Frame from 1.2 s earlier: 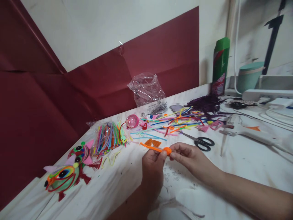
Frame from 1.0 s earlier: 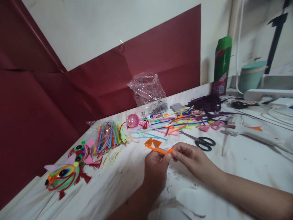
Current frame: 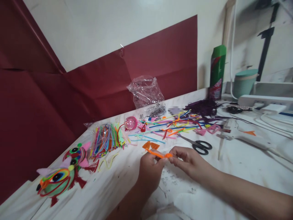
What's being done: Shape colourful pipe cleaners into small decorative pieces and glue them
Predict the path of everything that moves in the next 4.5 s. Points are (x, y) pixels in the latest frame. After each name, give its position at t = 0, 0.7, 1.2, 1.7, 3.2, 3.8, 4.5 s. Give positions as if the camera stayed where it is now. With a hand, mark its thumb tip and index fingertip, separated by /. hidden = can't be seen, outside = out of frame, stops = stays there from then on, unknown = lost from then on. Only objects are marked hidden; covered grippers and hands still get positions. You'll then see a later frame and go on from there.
left hand: (165, 159)/(167, 162) (165, 159)/(166, 162) (166, 159)/(168, 161) (167, 160)/(168, 165) (166, 157)/(167, 160) (164, 157)/(165, 160) (167, 161)/(165, 169)
right hand: (169, 158)/(172, 163) (168, 158)/(168, 160) (169, 156)/(174, 163) (169, 160)/(175, 165) (168, 155)/(172, 163) (169, 156)/(174, 164) (170, 165)/(178, 171)

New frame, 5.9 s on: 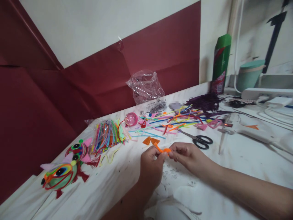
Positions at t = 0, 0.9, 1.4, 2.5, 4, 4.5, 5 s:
orange pipe cleaner: (164, 150) (165, 152) (175, 165) (163, 150) (167, 153) (168, 153) (172, 157)
left hand: (164, 153)/(163, 161) (166, 154)/(164, 158) (176, 169)/(170, 170) (164, 152)/(161, 157) (168, 156)/(164, 163) (164, 159)/(166, 166) (169, 159)/(167, 164)
right hand: (168, 152)/(170, 159) (167, 154)/(169, 157) (168, 155)/(170, 161) (167, 154)/(167, 157) (170, 155)/(176, 162) (168, 156)/(169, 157) (172, 148)/(176, 153)

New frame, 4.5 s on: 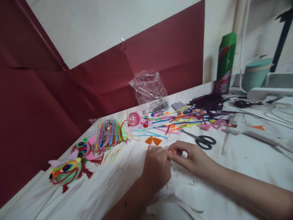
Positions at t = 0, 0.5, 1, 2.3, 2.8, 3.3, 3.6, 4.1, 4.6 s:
orange pipe cleaner: (170, 152) (173, 156) (167, 148) (171, 154) (171, 159) (169, 152) (172, 156) (176, 160) (171, 157)
left hand: (165, 158)/(168, 164) (171, 157)/(169, 162) (165, 151)/(164, 156) (172, 156)/(169, 163) (171, 162)/(171, 171) (169, 154)/(166, 160) (171, 158)/(169, 165) (177, 161)/(176, 164) (172, 159)/(171, 163)
right hand: (170, 154)/(171, 156) (174, 146)/(178, 152) (169, 153)/(172, 157) (176, 157)/(177, 163) (173, 158)/(174, 160) (173, 150)/(175, 154) (173, 153)/(175, 157) (173, 152)/(177, 160) (193, 118)/(193, 125)

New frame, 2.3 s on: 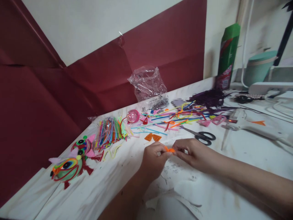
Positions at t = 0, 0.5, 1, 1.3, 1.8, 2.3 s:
orange pipe cleaner: (170, 150) (170, 156) (168, 149) (171, 153) (175, 157) (170, 153)
left hand: (171, 153)/(167, 159) (170, 159)/(170, 167) (168, 150)/(165, 157) (170, 155)/(168, 161) (176, 158)/(175, 161) (171, 156)/(170, 159)
right hand: (175, 153)/(176, 159) (172, 155)/(173, 157) (172, 146)/(174, 151) (172, 150)/(174, 154) (172, 149)/(176, 156) (193, 114)/(192, 121)

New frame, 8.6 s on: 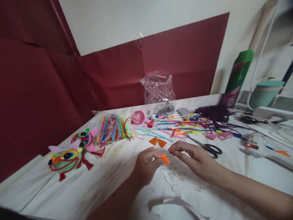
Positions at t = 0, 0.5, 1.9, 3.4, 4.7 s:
orange pipe cleaner: (165, 159) (166, 160) (160, 156) (167, 164) (166, 163)
left hand: (165, 160)/(165, 165) (166, 161)/(165, 166) (159, 156)/(158, 157) (163, 164)/(163, 167) (161, 163)/(163, 165)
right hand: (174, 151)/(171, 155) (172, 158)/(166, 161) (167, 155)/(168, 161) (171, 165)/(169, 168) (168, 163)/(169, 168)

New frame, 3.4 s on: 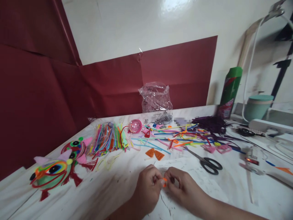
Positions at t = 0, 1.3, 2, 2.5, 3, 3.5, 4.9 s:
orange pipe cleaner: (165, 182) (164, 180) (165, 179) (165, 180) (166, 176) (163, 176) (165, 181)
left hand: (161, 181)/(161, 186) (159, 180)/(161, 183) (160, 179)/(161, 181) (161, 180)/(161, 184) (160, 175)/(162, 178) (158, 175)/(160, 178) (161, 179)/(162, 183)
right hand: (169, 183)/(167, 187) (166, 181)/(167, 186) (166, 178)/(168, 185) (166, 180)/(168, 186) (165, 174)/(170, 181) (165, 175)/(164, 182) (164, 180)/(166, 185)

